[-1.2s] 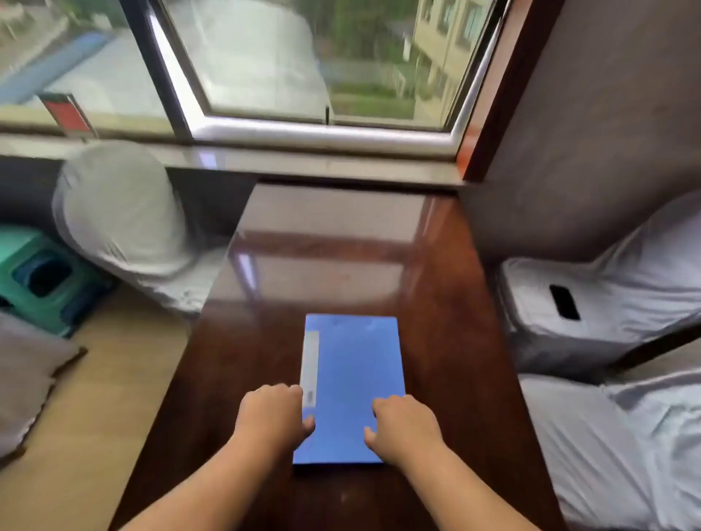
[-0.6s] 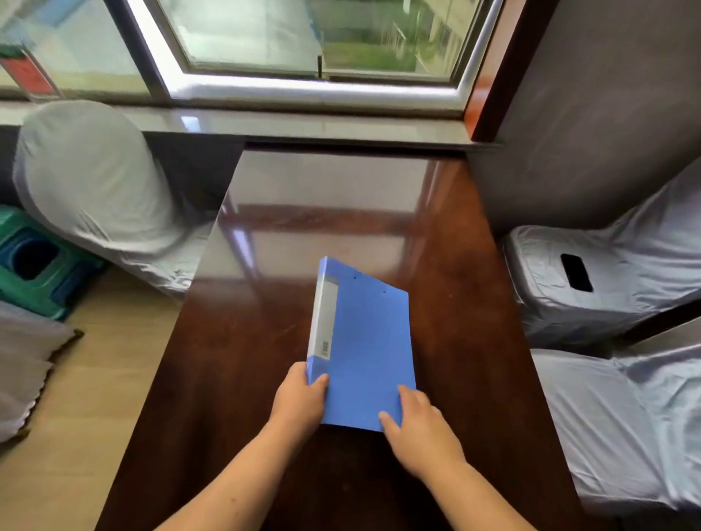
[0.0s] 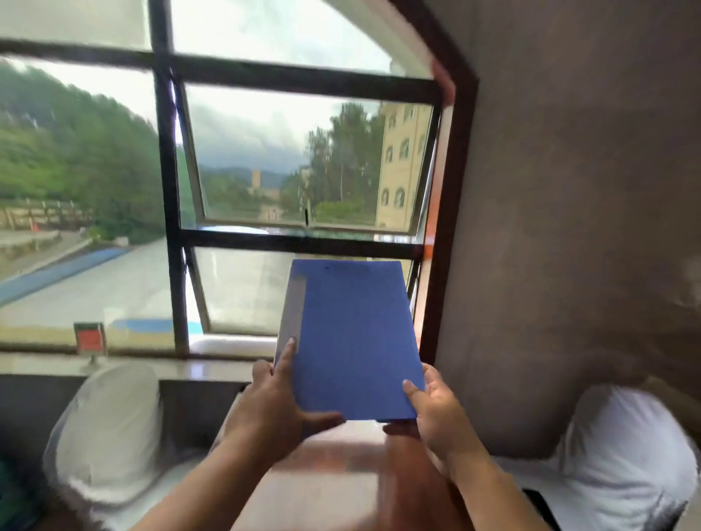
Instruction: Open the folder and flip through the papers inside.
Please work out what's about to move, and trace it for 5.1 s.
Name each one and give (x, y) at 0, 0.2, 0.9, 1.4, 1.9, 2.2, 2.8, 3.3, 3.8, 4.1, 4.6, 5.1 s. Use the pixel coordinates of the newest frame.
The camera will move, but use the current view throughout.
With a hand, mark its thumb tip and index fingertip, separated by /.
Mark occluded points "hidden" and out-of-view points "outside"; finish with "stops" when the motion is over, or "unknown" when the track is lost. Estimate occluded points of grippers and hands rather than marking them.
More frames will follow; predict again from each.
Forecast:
blue folder: (350, 340) (355, 324) (304, 302) (309, 312) (298, 311) (311, 299) (293, 290) (316, 291) (294, 290) (288, 289) (321, 297) (306, 322)
clipped paper menu pages: hidden hidden (386, 314) (379, 316) (374, 311) (349, 303) (342, 291) (333, 294) (320, 291) (317, 283) (342, 294) (340, 320)
left hand: (346, 418)/(289, 336) (346, 420)/(286, 321) (248, 354)/(265, 371) (365, 381)/(338, 344) (334, 337)/(331, 356) (232, 333)/(238, 340) (382, 369)/(367, 345) (241, 317)/(259, 334) (389, 376)/(357, 319) (346, 338)/(335, 355) (285, 356)/(280, 400) (259, 391)/(262, 396)
right hand: (404, 384)/(397, 369) (416, 369)/(411, 352) (439, 365)/(427, 356) (422, 369)/(415, 359) (431, 371)/(412, 358) (455, 360)/(436, 347) (436, 358)/(412, 344) (457, 353)/(440, 341) (437, 352)/(414, 338) (443, 355)/(418, 339) (470, 361)/(446, 346) (465, 382)/(445, 369)

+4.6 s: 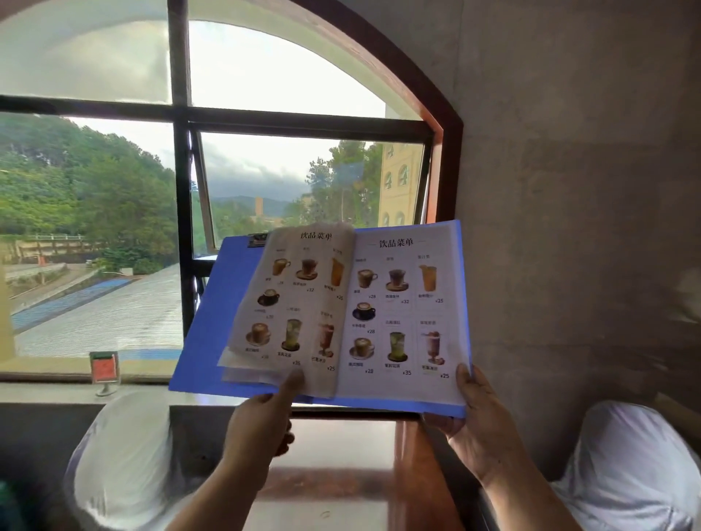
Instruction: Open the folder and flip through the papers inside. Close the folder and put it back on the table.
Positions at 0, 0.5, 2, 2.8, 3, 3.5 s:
blue folder: (329, 317) (316, 339) (356, 379) outside outside outside
clipped paper menu pages: (346, 314) (345, 338) hidden hidden hidden hidden
left hand: (299, 369)/(295, 409) (276, 401)/(279, 406) (294, 424)/(292, 407) outside outside outside
right hand: (457, 369)/(437, 358) (455, 389)/(438, 379) (418, 416)/(405, 406) outside outside outside

